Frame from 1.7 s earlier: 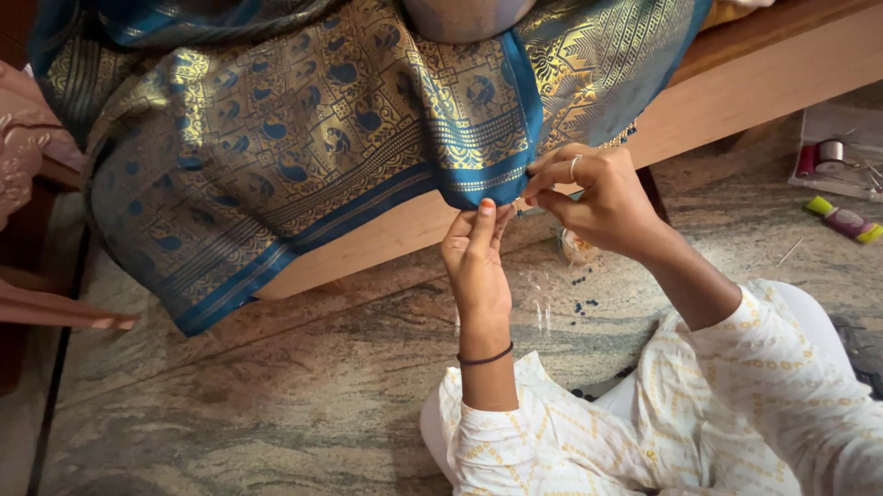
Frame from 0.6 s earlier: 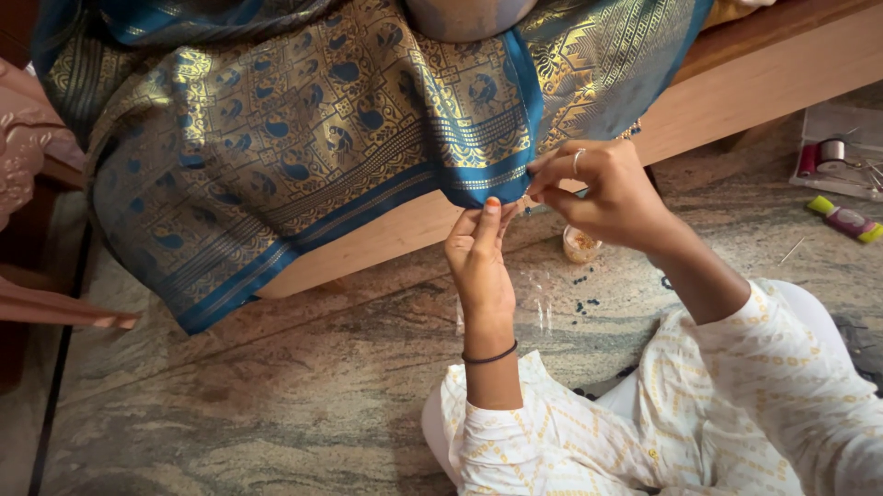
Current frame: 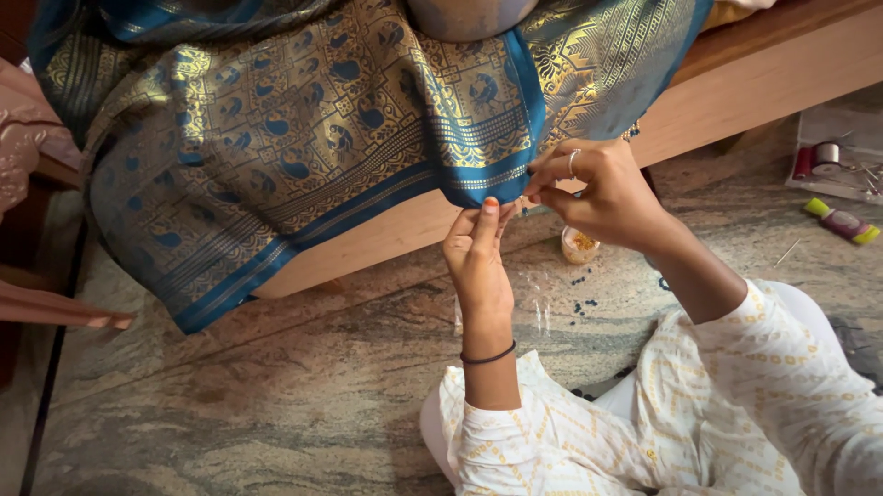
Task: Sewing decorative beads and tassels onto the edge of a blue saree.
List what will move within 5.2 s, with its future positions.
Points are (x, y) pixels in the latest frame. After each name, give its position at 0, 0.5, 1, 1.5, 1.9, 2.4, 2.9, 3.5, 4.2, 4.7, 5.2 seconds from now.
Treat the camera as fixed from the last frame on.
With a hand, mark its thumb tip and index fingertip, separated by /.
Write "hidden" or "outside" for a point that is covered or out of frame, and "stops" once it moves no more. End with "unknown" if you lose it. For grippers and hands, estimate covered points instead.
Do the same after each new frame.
sewing needle with blue thread: (528, 196) (525, 195) (507, 202) (514, 349) (518, 445) (520, 444) (544, 461) (554, 482) (556, 262) hidden hidden
left hand: (487, 203)/(502, 208) (489, 201)/(501, 206) (489, 204)/(500, 209) (480, 210)/(487, 199) (480, 209)/(487, 203) (480, 209)/(490, 207) (482, 211)/(492, 207) (481, 209)/(490, 206) (499, 201)/(493, 196) (481, 207)/(482, 203) (503, 205)/(516, 210)
right hand: (537, 197)/(528, 187) (533, 197)/(529, 187) (518, 209)/(512, 197) (504, 365)/(479, 353) (522, 470)/(526, 465) (522, 459)/(531, 466) (543, 490)/(548, 495) outside (561, 265)/(553, 264) (611, 163)/(607, 165) (617, 170)/(613, 174)

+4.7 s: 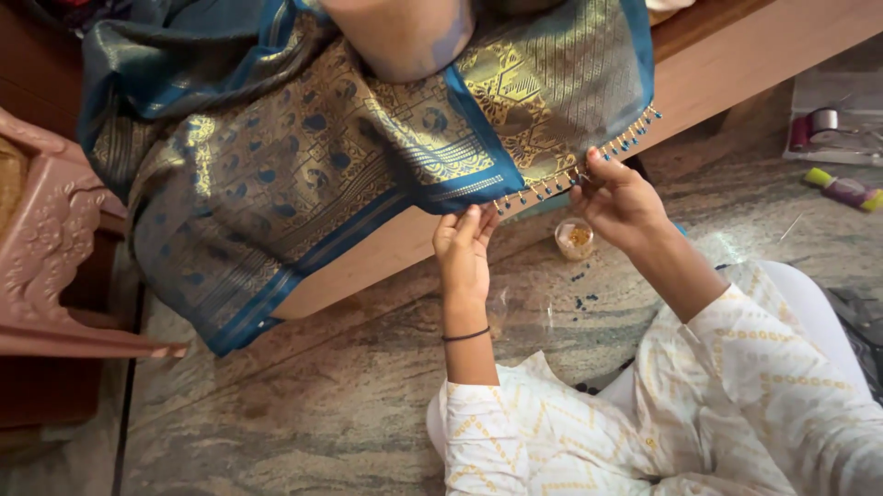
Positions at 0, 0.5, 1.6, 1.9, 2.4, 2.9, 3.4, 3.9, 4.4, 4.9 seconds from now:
blue and gold saree: (338, 145) (342, 136) (338, 133) (360, 166) stops
sewing needle with blue thread: hidden hidden (591, 470) (603, 433) (610, 374) (648, 324) (651, 318) (656, 317) (664, 320) (663, 339)
left hand: (474, 207)/(474, 204) (495, 204)/(508, 207) (474, 194)/(488, 190) (473, 211)/(491, 201) (592, 311)/(590, 294) (673, 274)/(671, 246) (679, 268)/(670, 242) (676, 265)/(668, 244) (664, 240)/(659, 240) (581, 247)/(578, 251)
right hand: (596, 153)/(592, 155) (602, 159)/(599, 163) (601, 480)/(587, 478) (623, 447)/(598, 451) (628, 384)/(612, 380) (671, 336)/(651, 325) (678, 329)/(656, 318) (678, 327)/(662, 317) (692, 332)/(670, 321) (685, 350)/(665, 340)

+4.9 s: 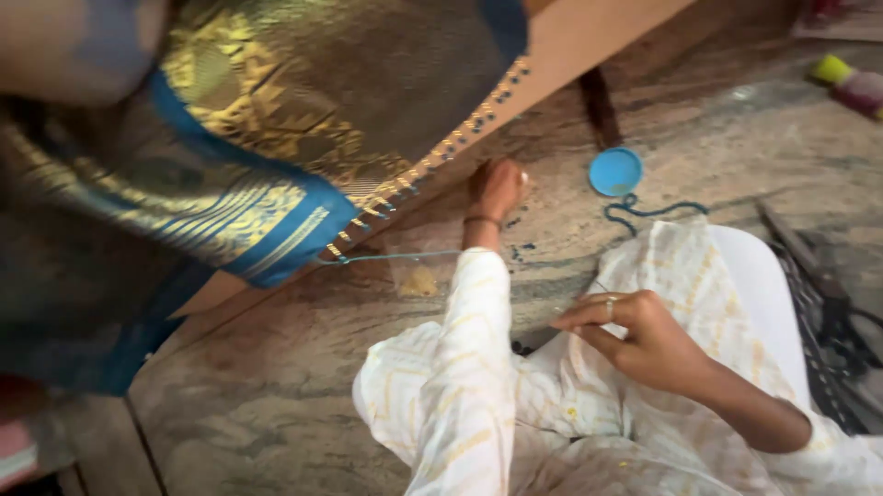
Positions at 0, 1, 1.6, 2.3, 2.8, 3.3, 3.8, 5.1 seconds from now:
sewing needle with blue thread: (556, 322) (571, 276) (457, 363) (423, 391) (426, 380) (424, 387) (428, 387) (440, 380)
left hand: (518, 169)/(516, 172) (492, 210)/(497, 204) (434, 339)/(441, 326) (419, 355)/(424, 338) (413, 361)/(424, 340) (415, 357)/(429, 340) (419, 361)/(435, 345) (425, 361)/(442, 348)
right hand: (580, 334)/(557, 325) (590, 280)/(588, 268) (478, 377)/(473, 367) (441, 403)/(441, 403) (446, 394)/(446, 386) (447, 397)/(449, 394) (449, 400)/(449, 393) (457, 390)/(461, 385)

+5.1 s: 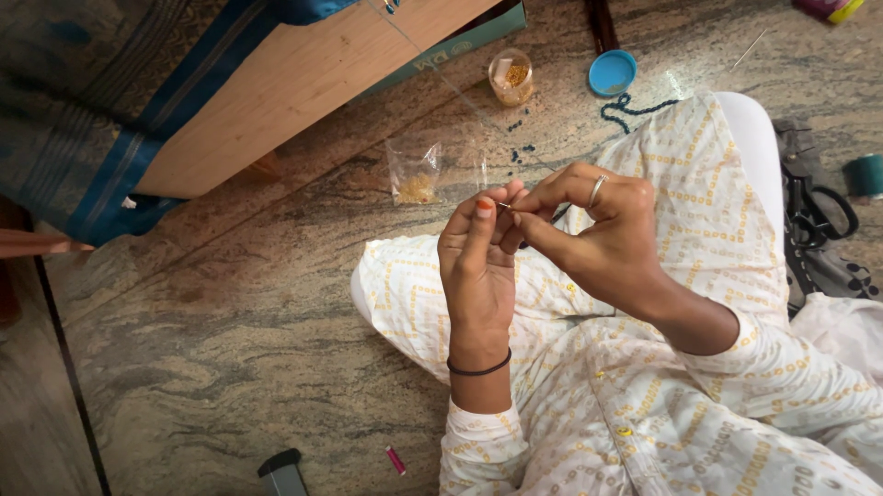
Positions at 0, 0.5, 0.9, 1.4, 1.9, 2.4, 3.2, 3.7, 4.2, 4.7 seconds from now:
sewing needle with blue thread: (505, 205) (505, 205) (502, 195) (512, 199) (504, 201) (492, 210) (496, 210) (503, 209) (557, 179) (646, 234)
left hand: (480, 207)/(498, 194) (483, 207)/(494, 192) (481, 206)/(493, 191) (476, 205)/(495, 186) (465, 208)/(483, 186) (460, 206)/(486, 188) (469, 207)/(492, 194) (469, 212)/(514, 190) (555, 185)/(557, 158) (579, 195)/(573, 181)
right hand: (522, 214)/(527, 207) (522, 215)/(527, 207) (520, 210)/(527, 201) (532, 212)/(535, 206) (524, 212)/(525, 201) (506, 224)/(517, 214) (512, 223)/(520, 214) (519, 222)/(527, 211) (571, 192)/(564, 182) (649, 228)/(652, 232)

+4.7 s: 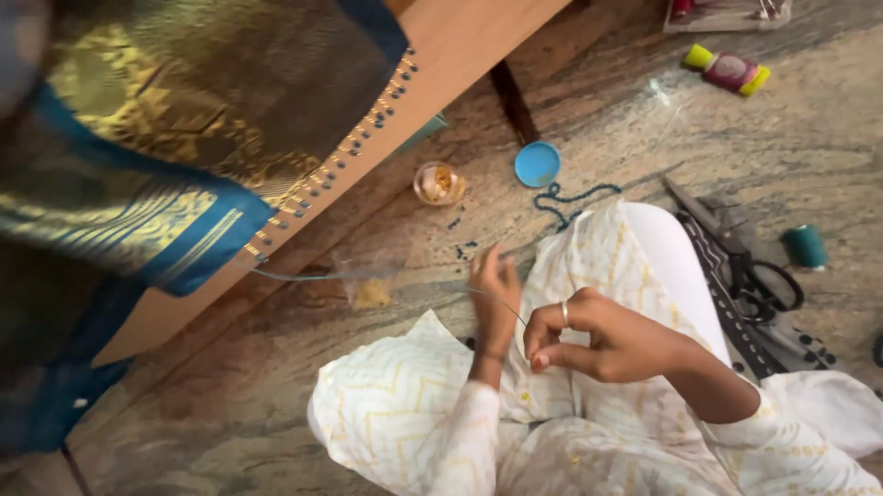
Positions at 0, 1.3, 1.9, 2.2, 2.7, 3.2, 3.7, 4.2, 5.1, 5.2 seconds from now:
sewing needle with blue thread: (534, 358) (558, 300) (560, 297) (563, 287) (563, 282) (567, 277) (569, 274) (573, 273) (577, 261) (578, 261)
left hand: (508, 258)/(501, 243) (500, 200)/(493, 190) (483, 202)/(473, 195) (507, 213)/(494, 198) (514, 180)/(512, 166) (534, 166)/(549, 136) (536, 167)/(547, 134) (537, 159)/(536, 156) (534, 181)/(520, 144) (535, 182)/(520, 143)
right hand: (536, 353)/(540, 353) (565, 302)/(560, 299) (569, 299)/(564, 296) (571, 294)/(565, 291) (573, 287)/(567, 283) (577, 281)/(571, 277) (580, 277)/(573, 273) (584, 279)/(578, 275) (587, 266)/(580, 261) (586, 264)/(581, 259)

